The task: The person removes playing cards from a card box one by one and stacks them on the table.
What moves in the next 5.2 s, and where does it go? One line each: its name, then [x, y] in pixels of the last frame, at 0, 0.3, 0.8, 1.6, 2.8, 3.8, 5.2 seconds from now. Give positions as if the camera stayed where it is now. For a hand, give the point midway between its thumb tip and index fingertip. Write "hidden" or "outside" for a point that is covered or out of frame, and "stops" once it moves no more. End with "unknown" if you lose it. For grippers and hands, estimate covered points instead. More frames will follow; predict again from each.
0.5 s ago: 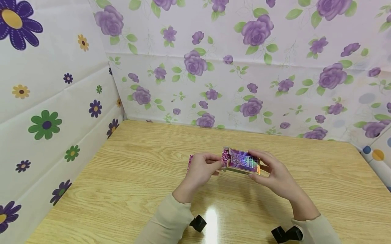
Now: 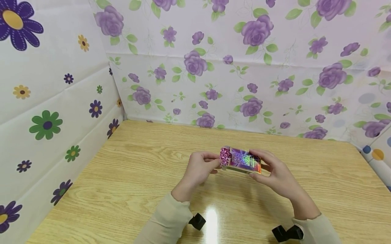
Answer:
purple patterned playing card: [225, 157] [225, 156] [224, 155] [222, 154] [219, 152] [212, 151] [196, 163]
left hand: [218, 158] [217, 157] [214, 156] [210, 154] [202, 149] [196, 145] [189, 148]

